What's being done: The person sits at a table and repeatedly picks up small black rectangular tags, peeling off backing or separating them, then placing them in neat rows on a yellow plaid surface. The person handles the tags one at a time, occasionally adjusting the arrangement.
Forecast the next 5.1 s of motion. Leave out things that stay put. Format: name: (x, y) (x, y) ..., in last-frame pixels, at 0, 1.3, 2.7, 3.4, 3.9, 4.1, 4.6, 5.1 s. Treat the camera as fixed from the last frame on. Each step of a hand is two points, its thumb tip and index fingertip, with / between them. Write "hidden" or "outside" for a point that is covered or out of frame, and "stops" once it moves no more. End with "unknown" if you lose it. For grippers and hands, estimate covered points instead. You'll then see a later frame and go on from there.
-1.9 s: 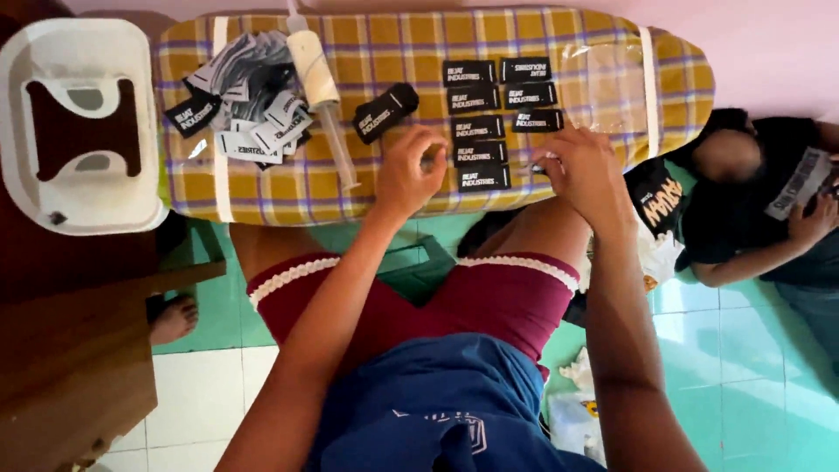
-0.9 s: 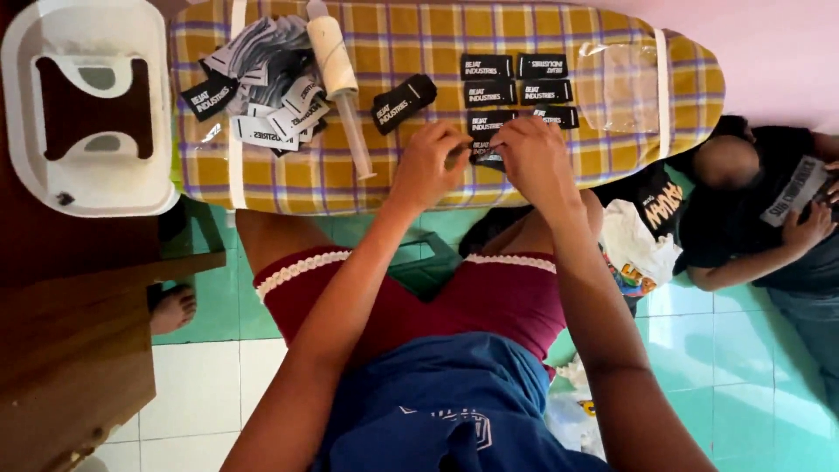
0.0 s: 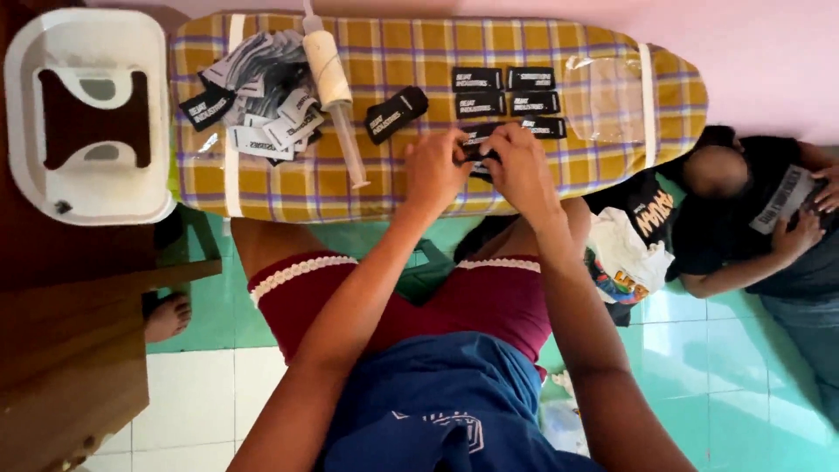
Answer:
bunch of black tags: (477, 149) (478, 94) (527, 124) (528, 94) (514, 95) (494, 116) (489, 136) (460, 168)
left hand: (470, 167)/(467, 144) (463, 136)/(457, 129) (461, 138)/(459, 138) (464, 135)/(461, 140) (462, 133)/(462, 141) (468, 139)/(462, 104) (461, 139)/(460, 127) (445, 155)/(450, 153)
right hand: (488, 162)/(487, 151) (491, 95)/(479, 94) (543, 121)/(533, 106) (547, 91)/(540, 85) (520, 85)/(508, 76) (499, 100)/(495, 97) (505, 136)/(507, 122) (472, 161)/(464, 158)

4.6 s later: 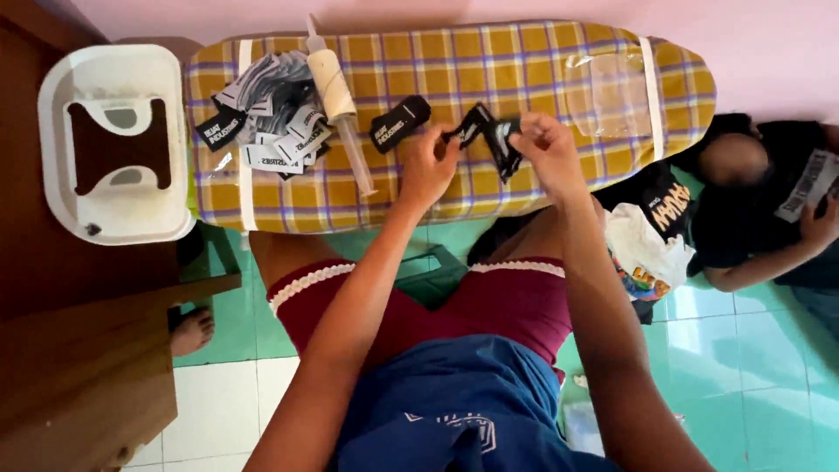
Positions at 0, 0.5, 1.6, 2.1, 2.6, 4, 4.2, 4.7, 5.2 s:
bunch of black tags: (490, 138) (463, 170) (465, 170) (453, 166) (432, 193) (466, 206) (456, 212) (453, 221) (458, 226)
left hand: (463, 142)/(462, 131) (448, 159)/(453, 157) (449, 169)/(458, 151) (465, 174)/(444, 142) (436, 171)/(452, 159) (476, 207)/(493, 204) (467, 202)/(480, 212) (456, 182)/(476, 191) (466, 186)/(465, 164)
right hand: (505, 137)/(506, 123) (475, 164)/(466, 160) (460, 174)/(461, 145) (467, 172)/(469, 159) (483, 185)/(493, 175) (497, 167)/(496, 160) (551, 146)/(543, 138) (466, 195)/(466, 190) (466, 199)/(457, 190)

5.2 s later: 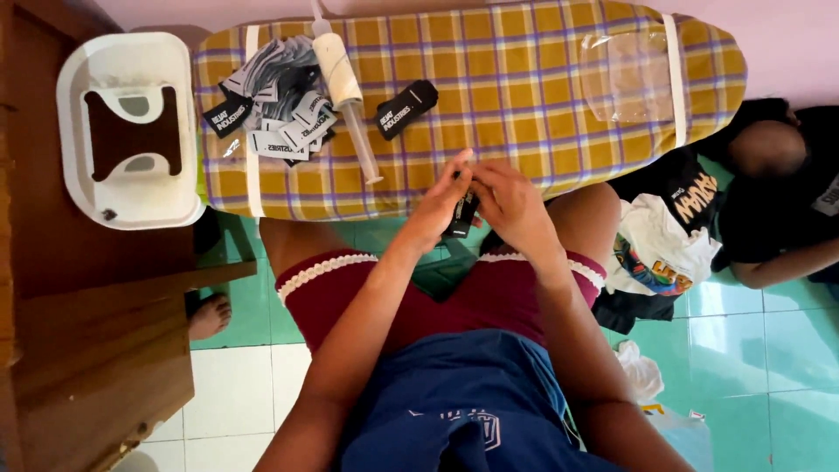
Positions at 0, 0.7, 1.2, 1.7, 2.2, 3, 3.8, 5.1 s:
bunch of black tags: (463, 212) (474, 164) (467, 168) (478, 129) (498, 24) stops
stack of black tags: (406, 109) (406, 109) (406, 109) (406, 109) (406, 109) (402, 114) (480, 109) (426, 121)
left hand: (468, 169)/(470, 148) (460, 166)/(470, 136) (451, 168)/(462, 156) (444, 140)/(439, 134) (455, 150)/(449, 149) (458, 156)/(452, 155) (472, 128)/(446, 86) (437, 97)/(442, 104)
right hand: (469, 183)/(460, 174) (490, 164)/(482, 141) (480, 170)/(474, 153) (489, 125)/(492, 112) (507, 12)/outside (404, 125)/(391, 101) (487, 102)/(487, 85) (491, 94)/(488, 86)

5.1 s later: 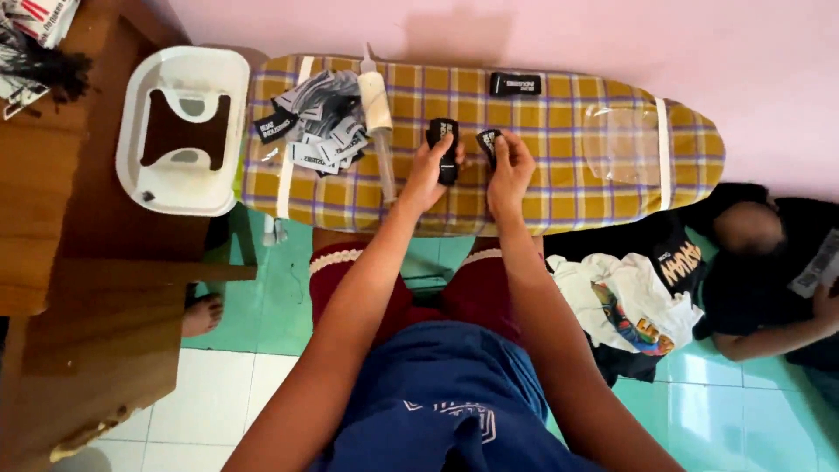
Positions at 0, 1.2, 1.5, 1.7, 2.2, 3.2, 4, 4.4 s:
black tag: (490, 146) (494, 137) (495, 131) (495, 131) (495, 131) (479, 121) stops
black tag: hidden hidden (471, 159) (481, 163) (487, 153) (486, 146) stops
black tag: hidden hidden hidden hidden hidden hidden (457, 152) (487, 147)
left hand: (456, 131)/(459, 138) (473, 138)/(468, 137) (479, 151)/(467, 148) (475, 144)/(466, 144) (463, 125)/(465, 133) (450, 141)/(457, 142) (459, 148)/(455, 147) (456, 139)/(456, 147)
right hand: (501, 136)/(499, 130) (523, 120)/(509, 128) (467, 148)/(481, 137) (483, 147)/(491, 152) (481, 156)/(486, 154) (480, 105)/(474, 94) (459, 153)/(466, 130) (499, 142)/(496, 135)

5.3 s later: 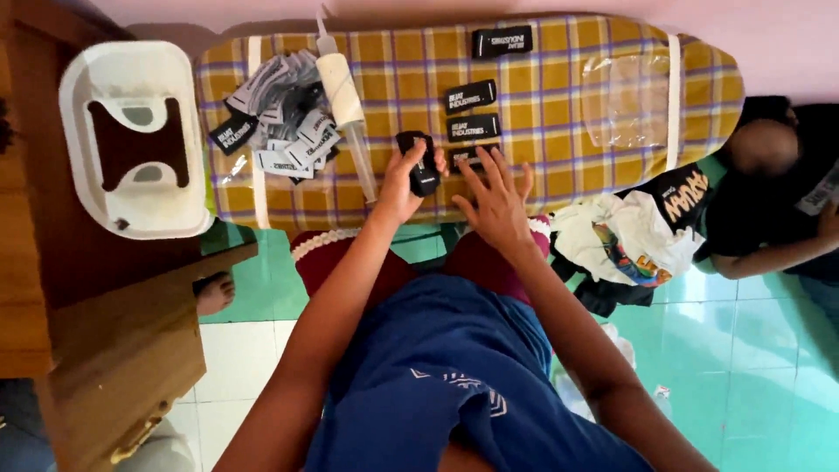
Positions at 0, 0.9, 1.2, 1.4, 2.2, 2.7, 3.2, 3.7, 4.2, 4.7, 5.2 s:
stack of black tags: (418, 163) (411, 219) (418, 212) (416, 175) (410, 181) (408, 179) (410, 172) (412, 177) (407, 178) (406, 171) (409, 169)
black tag: hidden hidden hidden hidden (464, 157) (525, 101) (526, 94) stops
black tag: hidden hidden hidden hidden hidden hidden hidden (437, 169) (509, 137) (526, 124) (525, 126)
left hand: (424, 141)/(435, 143) (423, 198)/(423, 196) (414, 194)/(425, 184) (413, 166)/(426, 150) (425, 165)/(424, 159) (413, 165)/(419, 157) (413, 161)/(418, 148) (435, 168)/(426, 159) (426, 162)/(427, 155) (412, 162)/(416, 139) (410, 161)/(415, 138)
right hand: (451, 195)/(459, 162) (486, 184)/(476, 183) (479, 193)/(482, 181) (456, 215)/(462, 191) (483, 161)/(472, 157) (537, 97)/(528, 93) (522, 120)/(512, 100) (423, 185)/(429, 160) (525, 135)/(507, 129) (522, 135)/(517, 127) (495, 161)/(503, 131)

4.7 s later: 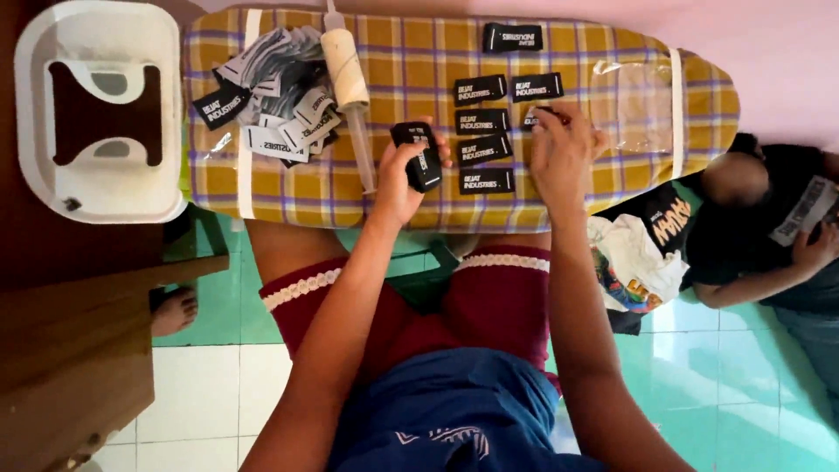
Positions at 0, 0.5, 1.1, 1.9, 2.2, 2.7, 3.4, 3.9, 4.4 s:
black tag: hidden hidden (446, 150) (551, 146) (547, 142) (548, 149) stops
left hand: (425, 144)/(429, 121) (421, 144)/(428, 122) (452, 153)/(442, 133) (438, 144)/(437, 131) (440, 140)/(438, 129) (439, 141)/(434, 129) (425, 138)/(427, 121) (443, 138)/(437, 134) (417, 141)/(423, 140)
right hand: (539, 126)/(534, 117) (513, 147)/(519, 120) (444, 166)/(460, 134) (554, 152)/(545, 140) (527, 178)/(531, 153) (513, 175)/(514, 156) (556, 177)/(544, 174) (544, 171)/(534, 167) (457, 87)/(443, 84)

